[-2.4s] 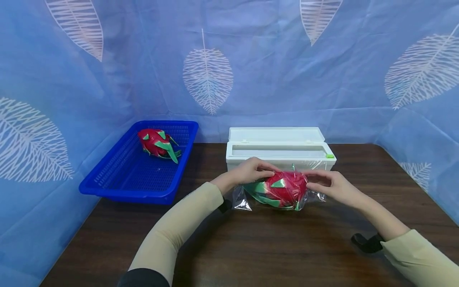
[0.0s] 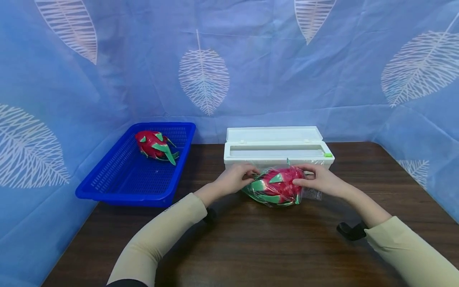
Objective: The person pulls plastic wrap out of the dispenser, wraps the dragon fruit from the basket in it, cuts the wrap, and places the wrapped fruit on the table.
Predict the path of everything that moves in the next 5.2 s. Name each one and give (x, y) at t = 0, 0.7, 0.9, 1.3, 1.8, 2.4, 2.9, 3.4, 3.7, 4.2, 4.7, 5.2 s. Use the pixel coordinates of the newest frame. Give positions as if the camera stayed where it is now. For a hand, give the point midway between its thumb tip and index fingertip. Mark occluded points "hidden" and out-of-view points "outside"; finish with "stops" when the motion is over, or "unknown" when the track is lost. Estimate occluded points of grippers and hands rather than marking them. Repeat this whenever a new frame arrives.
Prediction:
red dragon fruit with green leaves: (278, 187) (278, 184) (278, 184) (280, 182) (282, 181) (278, 179) (278, 179) (279, 183) (277, 180) stops
left hand: (263, 178) (266, 183) (266, 183) (268, 181) (268, 180) (265, 176) (272, 172) (277, 179) (276, 176) stops
right hand: (299, 174) (295, 174) (295, 174) (297, 171) (296, 166) (298, 168) (303, 159) (302, 166) (296, 170) (294, 177) stops

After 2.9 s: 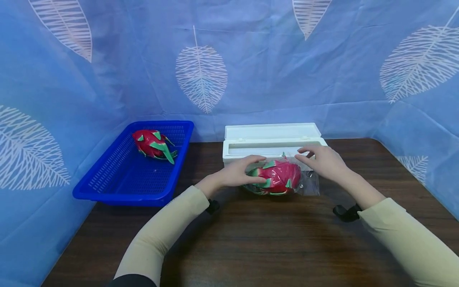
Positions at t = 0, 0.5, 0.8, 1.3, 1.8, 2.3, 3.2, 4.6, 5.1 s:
right hand: (302, 156) (300, 164) (295, 168) (293, 175) (290, 173) (293, 173) (307, 175) (304, 173) (302, 172)

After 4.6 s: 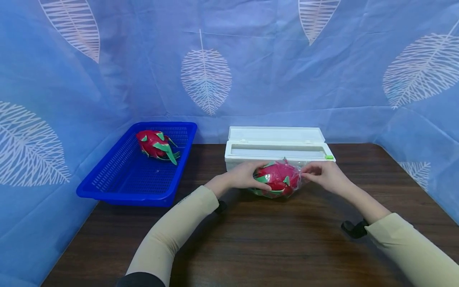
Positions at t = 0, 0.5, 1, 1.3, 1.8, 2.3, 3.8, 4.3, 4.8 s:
red dragon fruit with green leaves: (277, 179) (276, 180) (275, 179) (275, 178) (286, 172) stops
clear plastic wrap sheet: (280, 178) (279, 178) (277, 178) (279, 177) (295, 170) stops
left hand: (278, 175) (277, 176) (276, 175) (274, 169) (291, 145) (309, 142) (332, 150) (335, 154) (333, 158)
right hand: (307, 176) (305, 175) (305, 171) (314, 165) (337, 147) (327, 153) stops

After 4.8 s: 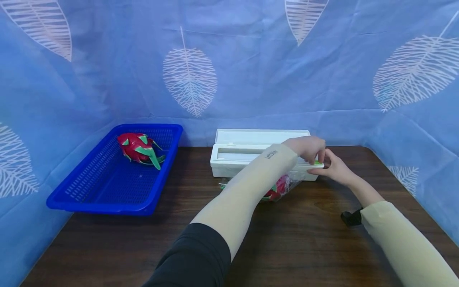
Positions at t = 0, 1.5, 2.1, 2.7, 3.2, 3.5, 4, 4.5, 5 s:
green slide cutter tab: (317, 163) (294, 161) (277, 161) (274, 161) (271, 161) (268, 160) (243, 160) (234, 159) (222, 159)
left hand: (322, 163) (299, 162) (282, 161) (282, 161) (278, 161) (274, 161) (249, 160) (240, 160) (228, 160)

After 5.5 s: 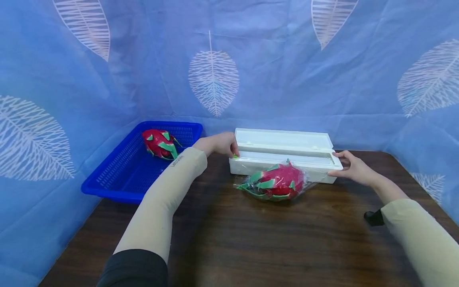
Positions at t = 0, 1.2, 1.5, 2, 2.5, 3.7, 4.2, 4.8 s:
red dragon fruit with green leaves: (280, 183) (280, 183) (280, 183) (280, 183) (279, 183) (280, 193) (280, 193) (284, 197)
clear plastic wrap sheet: (280, 180) (282, 178) (283, 178) (282, 179) (281, 181) (283, 192) (283, 193) (284, 197)
left hand: (241, 157) (249, 162) (254, 164) (266, 169) (269, 176) (281, 188) stops
right hand: (336, 163) (333, 168) (331, 166) (314, 166) (306, 172) (314, 186) stops

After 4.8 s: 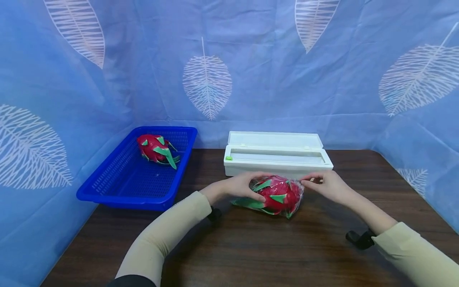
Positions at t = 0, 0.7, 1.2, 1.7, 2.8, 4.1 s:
red dragon fruit with green leaves: (278, 195) (276, 195) (277, 194) (277, 194) (276, 194) (292, 192)
clear plastic wrap sheet: (278, 195) (274, 194) (275, 194) (277, 194) (275, 194) (291, 193)
left hand: (276, 187) (245, 199) (248, 196) (256, 188) (249, 187) (245, 182)
right hand: (305, 183) (288, 189) (289, 187) (291, 184) (282, 183) (300, 189)

